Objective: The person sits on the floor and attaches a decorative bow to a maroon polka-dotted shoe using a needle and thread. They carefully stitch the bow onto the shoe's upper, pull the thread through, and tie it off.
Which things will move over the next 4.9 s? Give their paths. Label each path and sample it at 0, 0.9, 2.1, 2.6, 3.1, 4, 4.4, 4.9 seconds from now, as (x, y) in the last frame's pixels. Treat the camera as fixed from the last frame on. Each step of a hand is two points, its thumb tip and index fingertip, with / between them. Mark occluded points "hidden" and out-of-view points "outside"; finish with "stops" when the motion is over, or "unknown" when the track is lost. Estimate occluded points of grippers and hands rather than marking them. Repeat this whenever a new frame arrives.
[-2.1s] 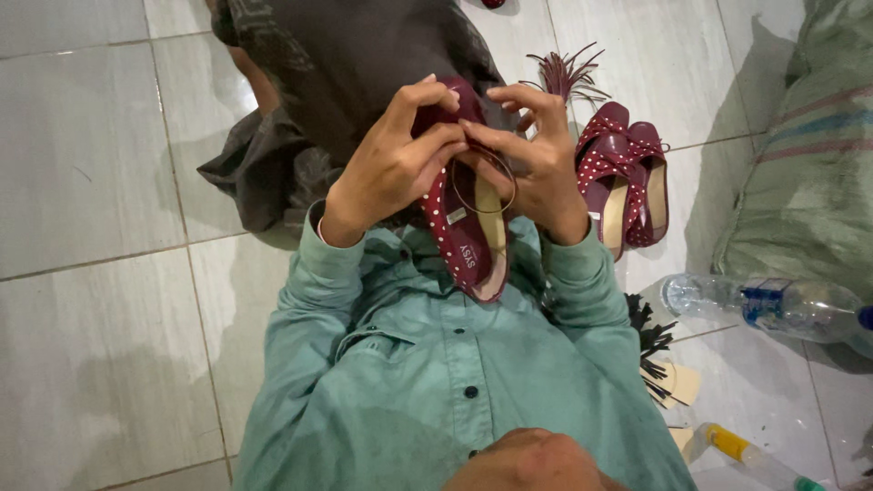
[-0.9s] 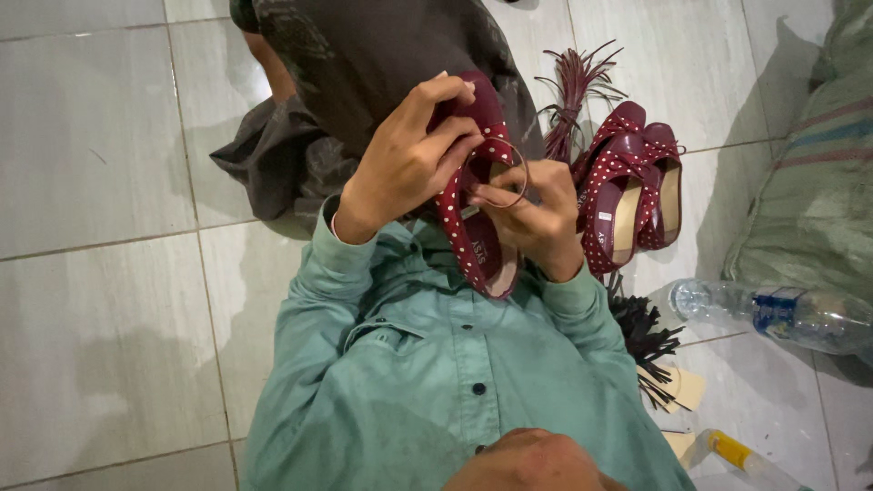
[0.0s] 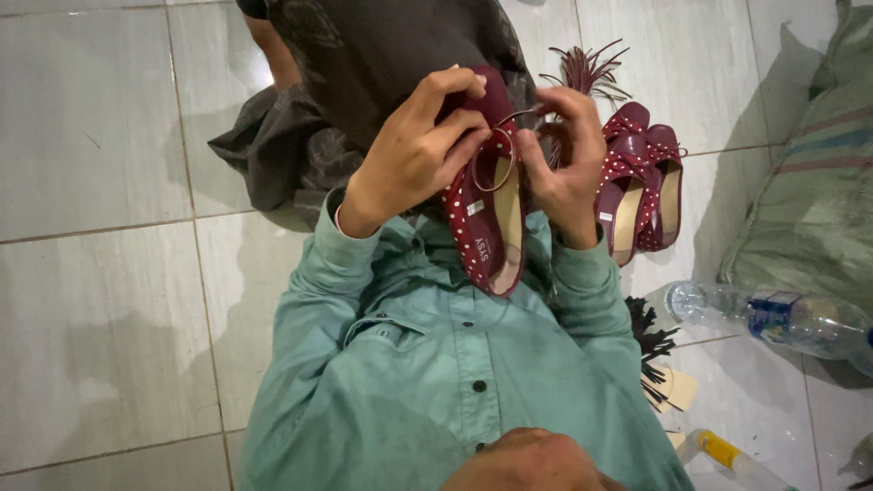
thin maroon cord: (511, 157) (570, 186) (551, 170) (571, 192) (603, 189) (546, 190) (539, 193) (541, 195)
left hand: (484, 136)/(479, 119) (484, 127)/(473, 118) (490, 125)/(471, 115) (492, 124)/(474, 114) (492, 116)/(476, 111) (479, 138)/(470, 126) (479, 130)/(464, 124) (486, 138)/(476, 114)
right hand: (519, 133)/(539, 100) (648, 209)/(644, 221) (516, 154)/(518, 138) (509, 149)/(516, 146) (512, 145)/(521, 139) (490, 163)/(506, 124) (489, 162)/(501, 132) (500, 147)/(513, 137)

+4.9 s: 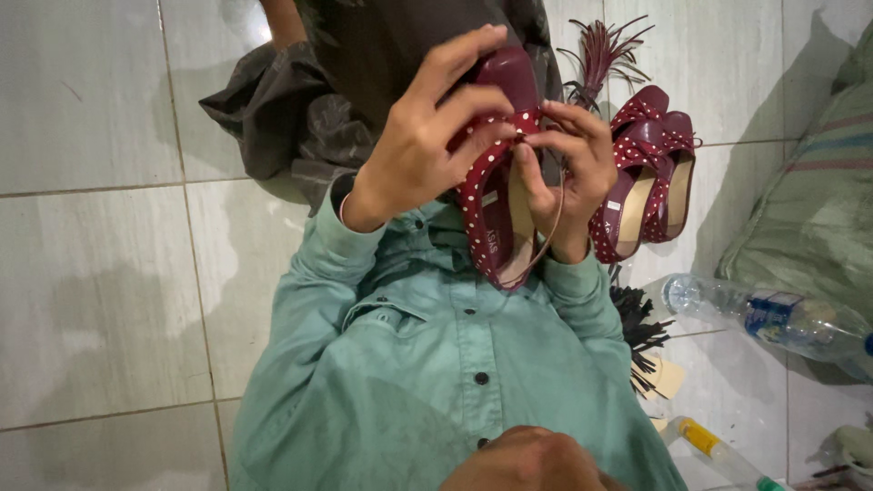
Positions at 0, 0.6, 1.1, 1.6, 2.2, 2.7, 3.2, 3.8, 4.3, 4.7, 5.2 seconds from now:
thin maroon cord: (562, 194) (538, 201) (546, 206) (571, 204) (562, 206) (557, 199) (568, 196) (590, 197) (619, 198) (613, 166) (581, 146)
left hand: (512, 129)/(504, 103) (499, 134)/(500, 115) (503, 150)/(514, 123) (499, 145)/(500, 134) (497, 135)/(497, 124) (496, 131)/(496, 120) (485, 134)/(490, 120) (486, 126)/(492, 112) (485, 128)/(490, 114) (481, 137)/(498, 112) (485, 139)/(496, 126)
right hand: (520, 139)/(536, 129) (511, 144)/(526, 136) (519, 153)/(531, 143) (523, 159)/(533, 150) (515, 160)/(531, 150) (518, 150)/(530, 144) (515, 149)/(540, 121) (554, 153)/(560, 143) (563, 173)/(564, 180) (566, 173)/(574, 140) (527, 180)/(543, 192)

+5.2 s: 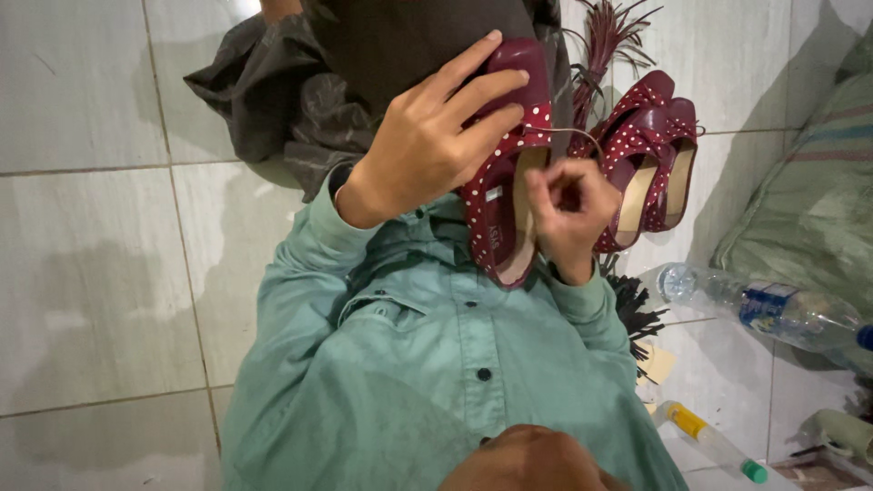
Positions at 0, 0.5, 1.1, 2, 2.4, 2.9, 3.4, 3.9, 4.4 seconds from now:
thin maroon cord: (589, 138) (586, 122) (574, 128) (530, 141) (530, 141) (545, 141) (525, 139) stops
left hand: (491, 129)/(503, 116) (495, 135)/(508, 118) (491, 128)/(507, 113) (516, 152)/(516, 134) (514, 145)/(516, 128) stops
right hand: (531, 172)/(547, 185) (525, 139)/(539, 130) (528, 142)/(539, 136) (528, 155)/(537, 151) stops

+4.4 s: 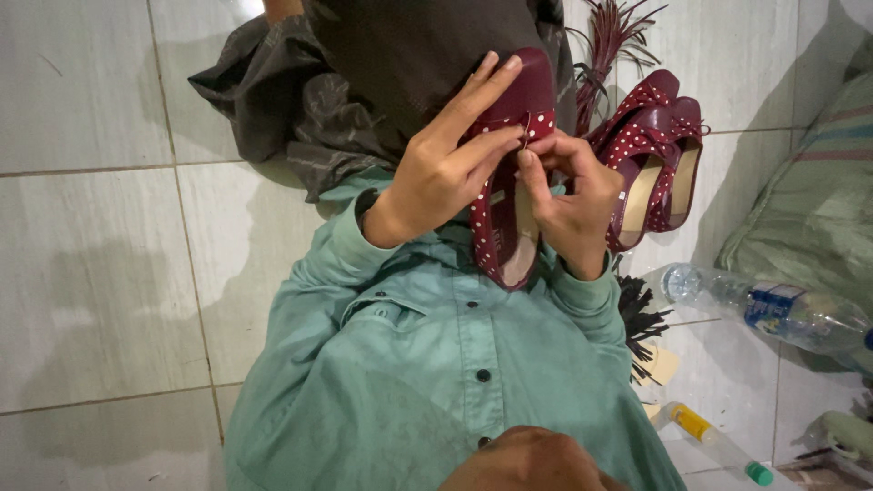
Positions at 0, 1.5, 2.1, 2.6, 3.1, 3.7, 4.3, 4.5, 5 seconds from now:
thin maroon cord: (528, 139) (527, 149) (530, 149) (531, 149) (533, 149) (539, 149) (560, 150) stops
left hand: (514, 141)/(515, 123) (511, 153)/(501, 139) (510, 145)/(503, 131) (492, 135)/(527, 112) (498, 135)/(504, 119) (490, 117)/(500, 110) (505, 125)/(516, 106) (500, 123)/(508, 107) (516, 134)/(526, 118)
right hand: (528, 151)/(539, 141) (537, 165)/(560, 157) (539, 165)/(559, 159) (538, 166)/(557, 159) (539, 165)/(557, 159) (553, 151)/(564, 152) (575, 159)/(596, 154) stops

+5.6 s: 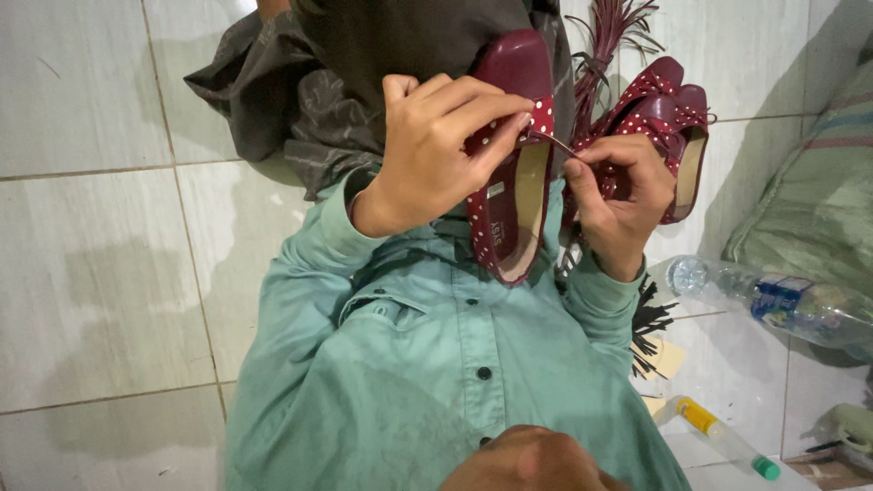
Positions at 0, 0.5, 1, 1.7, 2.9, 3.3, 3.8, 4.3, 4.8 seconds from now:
thin maroon cord: (558, 145) (558, 138) (559, 139) (602, 120) (602, 159) (606, 177) (637, 103) (560, 145) (559, 142)
left hand: (525, 119)/(523, 111) (516, 106)/(508, 86) (509, 108)/(498, 98) (512, 140)/(504, 134) (509, 146)/(502, 104) (485, 174)/(492, 121) (476, 157)/(502, 113) (487, 156)/(505, 114) (503, 151)/(506, 109)
right hand: (569, 158)/(590, 155) (582, 157)/(610, 154) (578, 155)/(595, 140) (618, 125)/(637, 122) (554, 141)/(567, 119) (561, 157)/(574, 146) (636, 111)/(630, 88) (598, 134)/(589, 139) (599, 131)/(592, 151)

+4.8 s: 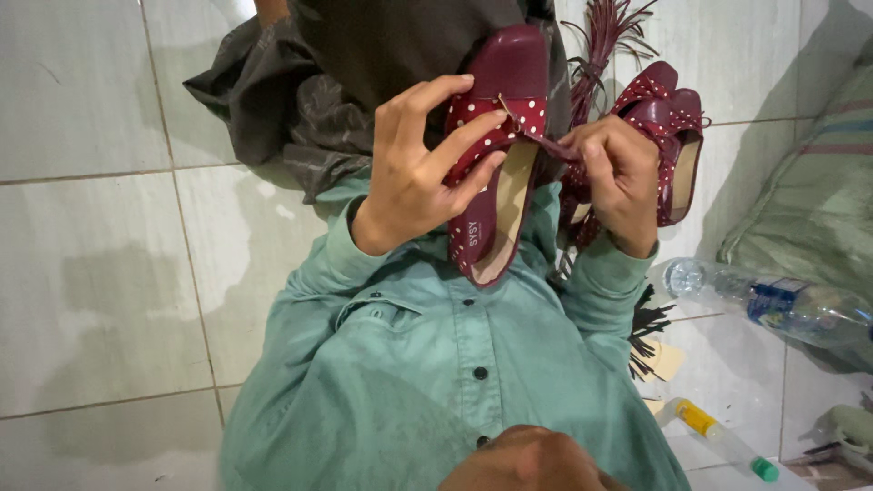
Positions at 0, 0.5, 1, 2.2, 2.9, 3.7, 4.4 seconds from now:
thin maroon cord: (551, 146) (548, 143) (541, 136) (517, 127) (533, 119) (522, 131) (525, 117)
left hand: (496, 154)/(498, 114) (496, 146)/(499, 115) (500, 139)/(498, 114) (489, 141)/(497, 125) (488, 123)/(507, 105) stops
right hand: (589, 134)/(584, 155) (580, 135)/(582, 150) (575, 112)/(578, 129) (528, 134)/(537, 131) (531, 129)/(545, 122) (535, 139)/(543, 136) (539, 128)/(538, 116)

